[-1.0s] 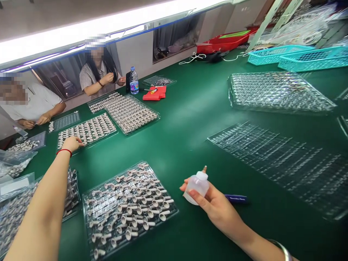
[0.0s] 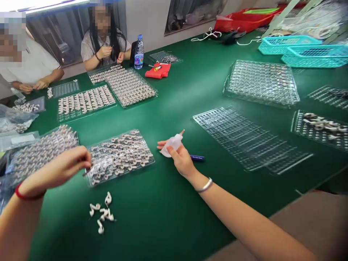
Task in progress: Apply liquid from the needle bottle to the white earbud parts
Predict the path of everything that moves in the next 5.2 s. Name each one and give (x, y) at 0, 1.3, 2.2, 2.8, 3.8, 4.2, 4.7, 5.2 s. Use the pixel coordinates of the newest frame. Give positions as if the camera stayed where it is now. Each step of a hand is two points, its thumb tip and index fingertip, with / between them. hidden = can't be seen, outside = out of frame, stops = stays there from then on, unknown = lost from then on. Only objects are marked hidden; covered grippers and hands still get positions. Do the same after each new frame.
translucent needle bottle: (172, 145) (175, 178) (148, 239) (145, 242) outside outside outside outside
white earbud shell: hidden hidden (123, 235) (128, 244) outside outside outside outside
left hand: (90, 161)/(87, 166) (96, 210)/(94, 200) (119, 237)/(123, 235) (131, 249)/(125, 237) outside outside outside outside
right hand: (166, 145)/(163, 143) (167, 183)/(162, 171) (139, 258)/(134, 232) (134, 249)/(136, 237) outside outside outside outside

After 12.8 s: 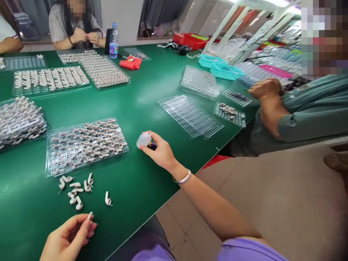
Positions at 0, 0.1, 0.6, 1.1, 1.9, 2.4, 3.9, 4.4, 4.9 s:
translucent needle bottle: (144, 140) (149, 149) (131, 214) (129, 217) (128, 220) (128, 219) (134, 206) (137, 241) outside
white earbud shell: hidden (92, 216) (94, 219) (94, 218) (94, 219) (95, 219) (95, 226) (112, 256) outside
blue lighter with yellow tip: (153, 145) (164, 147) stops
right hand: (141, 146)/(142, 135) (142, 158)/(143, 144) (128, 226)/(125, 203) (128, 231)/(124, 206) (127, 230)/(121, 209) (127, 229)/(120, 208) (123, 220)/(124, 202) outside/(127, 235) outside

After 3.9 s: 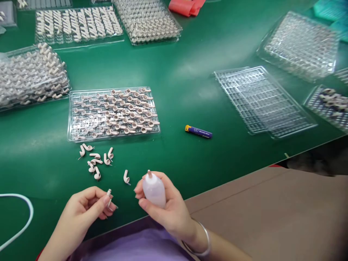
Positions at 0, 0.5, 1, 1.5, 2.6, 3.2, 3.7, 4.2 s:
translucent needle bottle: (154, 190) (154, 226) outside (137, 259) (136, 260) (136, 258) (136, 259) outside
white earbud shell: (109, 196) (123, 227) (125, 245) (123, 238) (123, 234) (124, 235) (124, 233) (127, 245)
left hand: (112, 195)/(113, 205) (127, 230)/(125, 237) (128, 246)/(126, 251) (129, 242)/(126, 246) (127, 236)/(126, 237) unknown
right hand: (140, 201)/(142, 183) (138, 245)/(143, 217) (137, 247)/(134, 252) (133, 244)/(131, 245) (135, 242)/(132, 245) (135, 241)/(133, 244) (136, 239)/(131, 243) (136, 251)/(141, 256)

